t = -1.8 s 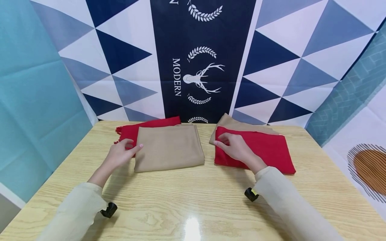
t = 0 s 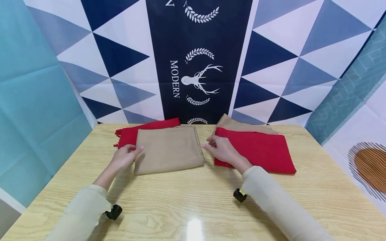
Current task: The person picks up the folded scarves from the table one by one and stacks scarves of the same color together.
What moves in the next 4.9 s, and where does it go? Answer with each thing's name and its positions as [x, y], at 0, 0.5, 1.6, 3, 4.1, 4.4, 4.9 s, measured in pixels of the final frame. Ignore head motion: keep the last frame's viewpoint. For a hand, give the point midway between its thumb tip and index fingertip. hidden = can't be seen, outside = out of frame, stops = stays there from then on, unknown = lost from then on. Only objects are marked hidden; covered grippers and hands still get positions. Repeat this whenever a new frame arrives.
right hand: [211, 144] [207, 145] [204, 145] [202, 144] stops

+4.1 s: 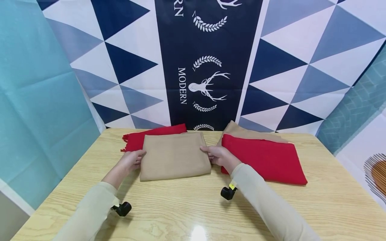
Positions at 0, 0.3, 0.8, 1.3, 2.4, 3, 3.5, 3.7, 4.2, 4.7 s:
folded beige scarf: [175, 156] [175, 156] [175, 156] [175, 156] [177, 157] [183, 160] [184, 164] [185, 165] [189, 169] [189, 172]
left hand: [150, 152] [154, 154] [153, 154] [154, 154] [156, 153] [159, 155] [161, 158] [161, 159] [163, 162] [163, 164]
right hand: [207, 149] [208, 149] [206, 150] [205, 150] [211, 148] [218, 151] [219, 157] [221, 157] [226, 161] [226, 163]

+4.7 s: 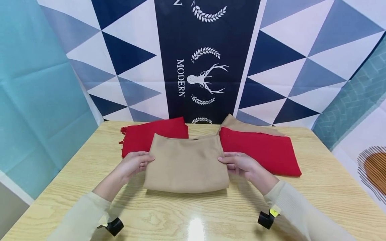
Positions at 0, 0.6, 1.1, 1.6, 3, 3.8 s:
folded beige scarf: [186, 164] [184, 169] [183, 170] [183, 172] [193, 172] [203, 175]
left hand: [161, 156] [158, 161] [156, 164] [157, 164] [164, 164] [173, 168]
right hand: [224, 156] [221, 161] [220, 162] [222, 164] [231, 163] [243, 166]

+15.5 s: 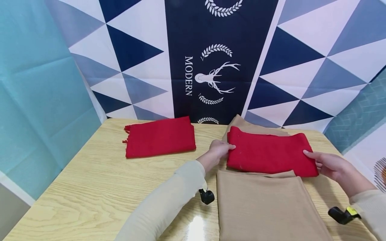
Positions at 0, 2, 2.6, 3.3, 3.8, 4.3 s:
folded red scarf: [270, 153] [250, 146] [246, 148] [239, 149] [234, 150] [231, 150]
left hand: [240, 147] [218, 140] [213, 140] [206, 141] [201, 142] [197, 142]

